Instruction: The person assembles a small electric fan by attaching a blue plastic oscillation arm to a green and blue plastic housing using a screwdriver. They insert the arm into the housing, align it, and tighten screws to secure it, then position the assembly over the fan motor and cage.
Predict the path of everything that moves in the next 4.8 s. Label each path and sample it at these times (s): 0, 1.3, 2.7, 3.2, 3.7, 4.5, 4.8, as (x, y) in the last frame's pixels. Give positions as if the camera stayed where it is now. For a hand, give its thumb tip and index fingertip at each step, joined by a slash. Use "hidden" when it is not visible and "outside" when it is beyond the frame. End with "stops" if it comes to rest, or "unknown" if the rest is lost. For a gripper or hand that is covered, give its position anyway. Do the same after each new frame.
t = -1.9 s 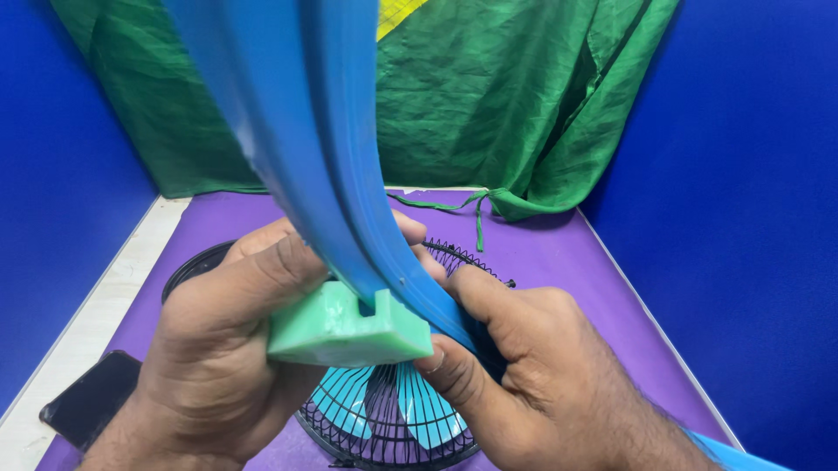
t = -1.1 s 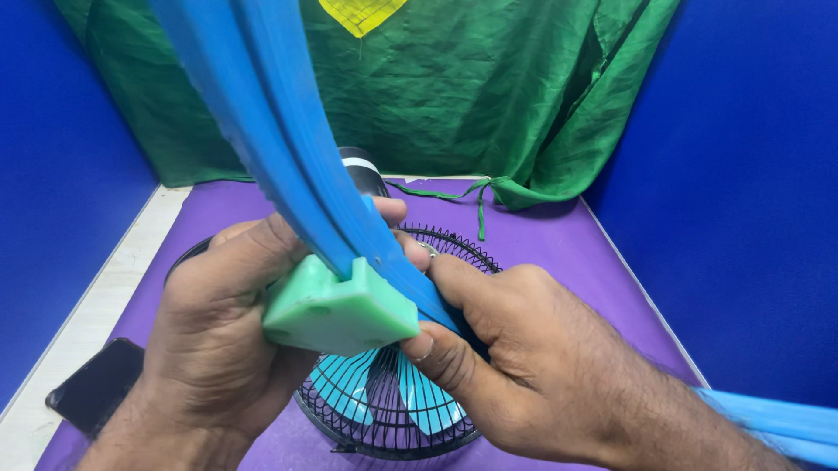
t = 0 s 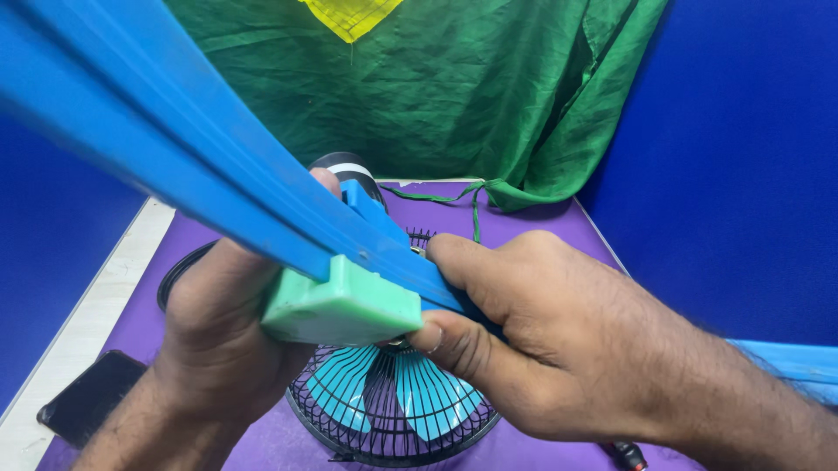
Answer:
green and blue plastic housing: (340, 306) (340, 290) (338, 214) (363, 233) (356, 246) (340, 278) (367, 263)
curved blue plastic arm: (308, 222) (341, 221) (391, 145) (403, 176) (357, 181) (331, 182) (368, 185)
left hand: (280, 200)/(350, 200) (219, 176)/(370, 210) (388, 240)/(393, 182) (412, 254)/(413, 204) (373, 244)/(393, 196) (337, 238)/(357, 184) (389, 247)/(392, 197)
right hand: (410, 343)/(448, 329) (408, 310)/(394, 363) (427, 304)/(397, 354) (428, 323)/(404, 358) (398, 321)/(369, 322) (398, 356)/(425, 341) (396, 312)/(386, 309)

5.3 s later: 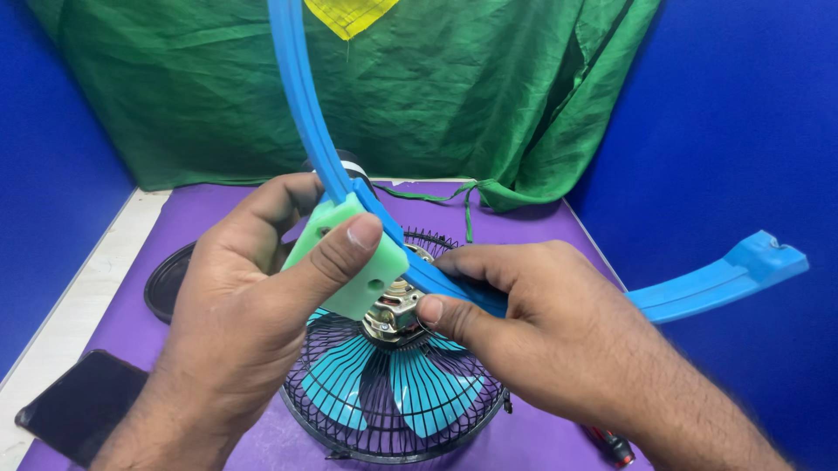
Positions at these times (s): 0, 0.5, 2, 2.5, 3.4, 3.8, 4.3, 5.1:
green and blue plastic housing: (354, 268) (322, 268) (332, 296) (331, 288) (387, 200) (378, 220) (387, 228) (378, 230)
curved blue plastic arm: (338, 183) (381, 264) (233, 267) (253, 243) (419, 150) (408, 176) (412, 186) (367, 178)
red and black screwdriver: (611, 444) hidden (524, 301) (506, 344) (539, 309) (537, 331) (541, 342) (535, 340)
left hand: (361, 224)/(360, 200) (328, 229)/(336, 212) (258, 253)/(296, 258) (284, 212)/(339, 242) (469, 193)/(407, 160) (453, 215)/(394, 173) (459, 237)/(399, 188) (419, 272)/(387, 190)
right hand: (416, 314)/(418, 295) (444, 273)/(465, 228) (557, 325)/(530, 317) (531, 385)/(511, 330) (571, 318)/(526, 306) (543, 365)/(543, 325) (531, 381)/(538, 324) (562, 320)/(527, 335)

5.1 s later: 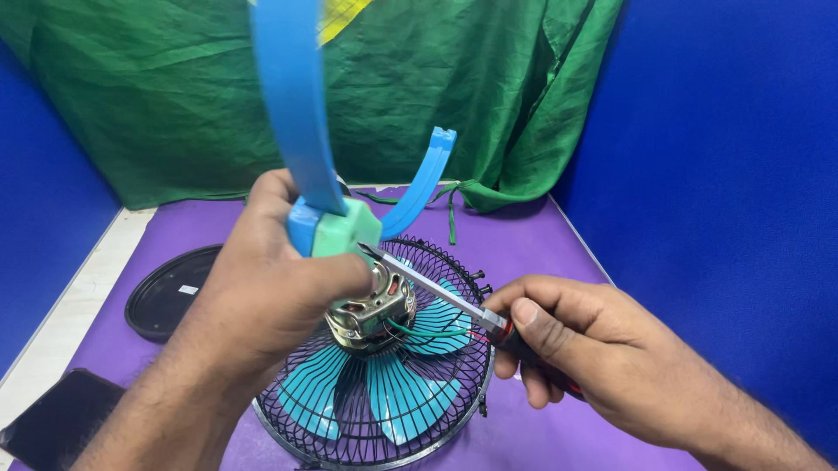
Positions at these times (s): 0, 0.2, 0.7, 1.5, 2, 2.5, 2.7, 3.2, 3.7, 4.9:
green and blue plastic housing: (333, 229) (284, 220) (296, 212) (397, 210) (392, 211) (230, 172) (129, 153) (100, 175) (87, 177) (319, 222)
curved blue plastic arm: (317, 177) (209, 172) (352, 149) (432, 151) (304, 202) (231, 90) (129, 59) (68, 87) (33, 97) (368, 170)
red and black screwdriver: (504, 334) (537, 285) (493, 238) (507, 236) (481, 243) (590, 262) (584, 280) (570, 292) (564, 302) (609, 242)
left hand: (373, 269)/(343, 188) (273, 212)/(285, 171) (248, 183)/(317, 164) (347, 190)/(418, 202) (361, 193)/(389, 224) (152, 159)/(264, 192) (127, 177)/(201, 168) (170, 191)/(147, 198) (139, 203)/(113, 234) (276, 192)/(350, 229)
right hand: (525, 311)/(494, 329) (540, 283)/(523, 305) (428, 240)/(438, 261) (427, 241)/(430, 241) (445, 232)/(425, 250) (554, 239)/(545, 254) (544, 260)/(541, 284) (530, 282)/(525, 305) (524, 288)/(514, 303) (603, 212)/(579, 224)

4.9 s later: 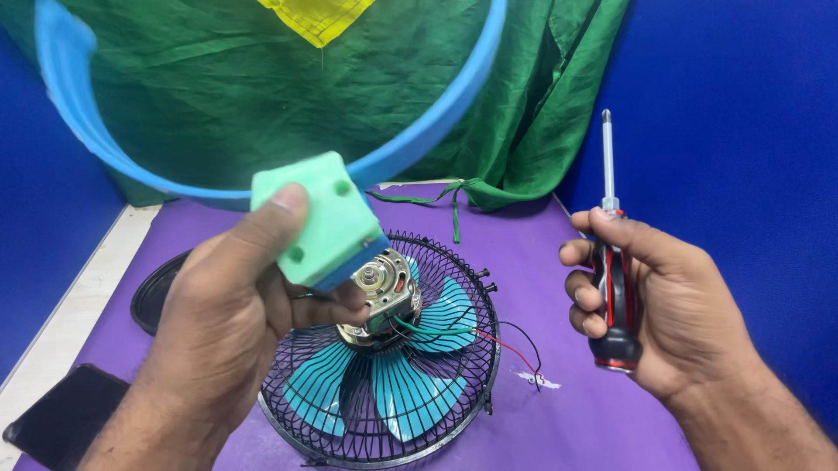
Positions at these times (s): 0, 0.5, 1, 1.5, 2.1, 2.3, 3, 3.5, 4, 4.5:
green and blue plastic housing: (321, 222) (416, 245) (414, 261) (330, 226) (324, 238) (328, 221) (337, 195) (336, 184) (348, 176) (359, 174)
curved blue plastic arm: (369, 170) (479, 220) (479, 226) (289, 179) (313, 176) (329, 161) (357, 140) (359, 128) (387, 121) (421, 127)
red and black screwdriver: (611, 242) (571, 240) (545, 249) (601, 248) (490, 279) (502, 259) (504, 282) (508, 288) (510, 311) (513, 288)
left hand: (277, 193)/(351, 229) (417, 253)/(401, 230) (419, 247)/(404, 245) (347, 231)/(329, 222) (345, 247)/(322, 235) (355, 243)/(321, 228) (363, 225)/(329, 194) (362, 220)/(330, 188) (364, 203)/(329, 167) (374, 192)/(345, 145)
right hand: (605, 213)/(581, 225) (557, 176)/(545, 207) (524, 201)/(519, 224) (600, 241)/(576, 228) (512, 326)/(501, 273) (537, 307)/(518, 251) (515, 318)/(515, 286) (528, 267)/(506, 329) (519, 300)/(488, 324) (500, 316)/(507, 277)

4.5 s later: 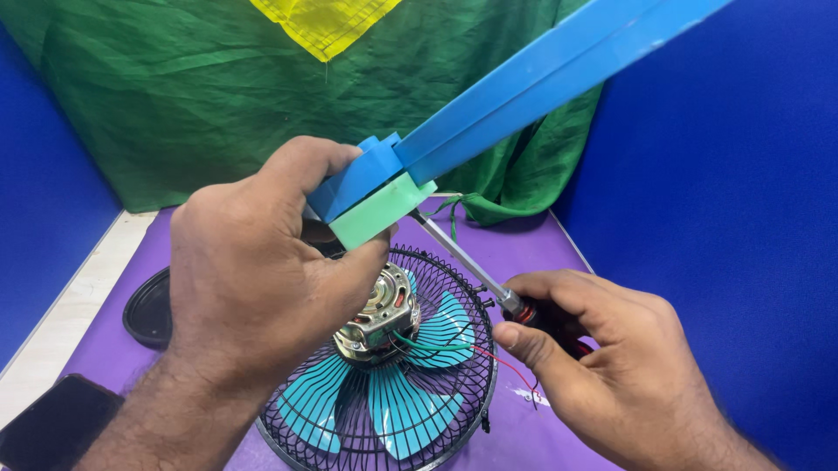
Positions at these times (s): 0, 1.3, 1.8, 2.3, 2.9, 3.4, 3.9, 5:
green and blue plastic housing: (371, 192) (425, 166) (401, 188) (414, 200) (377, 224) (387, 229) (349, 200) (302, 184)
curved blue plastic arm: (432, 149) (522, 181) (494, 178) (504, 185) (451, 176) (454, 182) (382, 143) (357, 186)
red and black screwdriver: (516, 307) (501, 308) (505, 317) (517, 307) (489, 299) (524, 340) (537, 339) (520, 322)
left hand: (385, 210)/(358, 165) (401, 200)/(375, 147) (391, 212)/(360, 158) (399, 245)/(375, 167) (391, 253)/(359, 198) (390, 260)/(362, 202) (379, 215)/(331, 175) (304, 191)/(282, 191)
right hand: (503, 335)/(510, 296) (508, 310)/(486, 296) (498, 312)/(480, 314) (515, 293)/(491, 336) (479, 301)/(480, 301) (486, 289)/(470, 328) (518, 268)/(509, 292) (547, 300)/(497, 311)

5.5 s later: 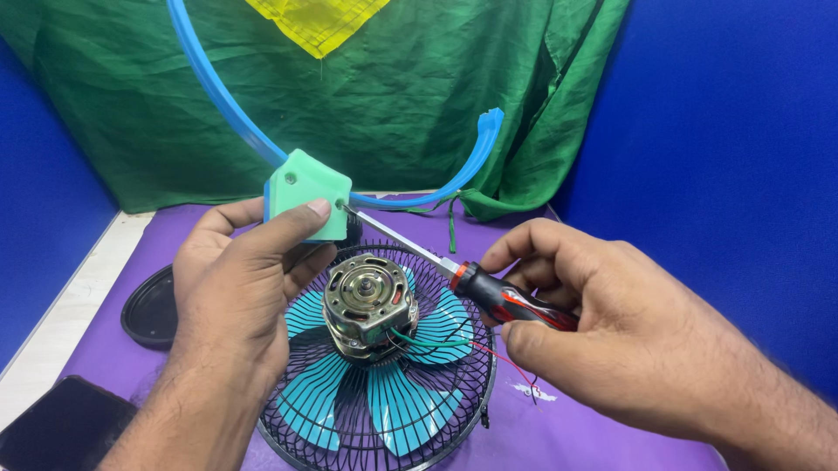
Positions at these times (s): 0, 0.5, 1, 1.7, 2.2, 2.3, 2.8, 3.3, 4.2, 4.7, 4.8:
green and blue plastic housing: (308, 196) (303, 202) (297, 203) (289, 194) (284, 192) (286, 195) (285, 190) (295, 196) (283, 176) (279, 196) (279, 199)
curved blue plastic arm: (363, 200) (271, 154) (274, 150) (291, 140) (282, 137) (287, 143) (286, 139) (295, 145) (284, 123) (288, 144) (288, 148)
red and black screwdriver: (479, 285) (471, 252) (470, 266) (461, 282) (456, 294) (461, 293) (469, 303) (471, 306) (474, 300) (458, 297) (458, 291)
left hand: (318, 209)/(278, 201) (318, 218)/(271, 202) (315, 225)/(260, 192) (311, 218)/(260, 181) (307, 218)/(247, 182) (308, 218)/(254, 183) (307, 215)/(252, 178) (319, 221)/(260, 182) (311, 206)/(243, 156) (305, 221)/(246, 183) (306, 219)/(244, 184)
right hand: (502, 330)/(487, 277) (518, 305)/(505, 254) (489, 306)/(501, 264) (488, 322)/(497, 281) (483, 337)/(491, 304) (485, 345)/(496, 296) (502, 278)/(473, 326) (499, 322)/(484, 329) (502, 280)/(480, 337) (467, 336)/(472, 299) (464, 323)/(460, 295)

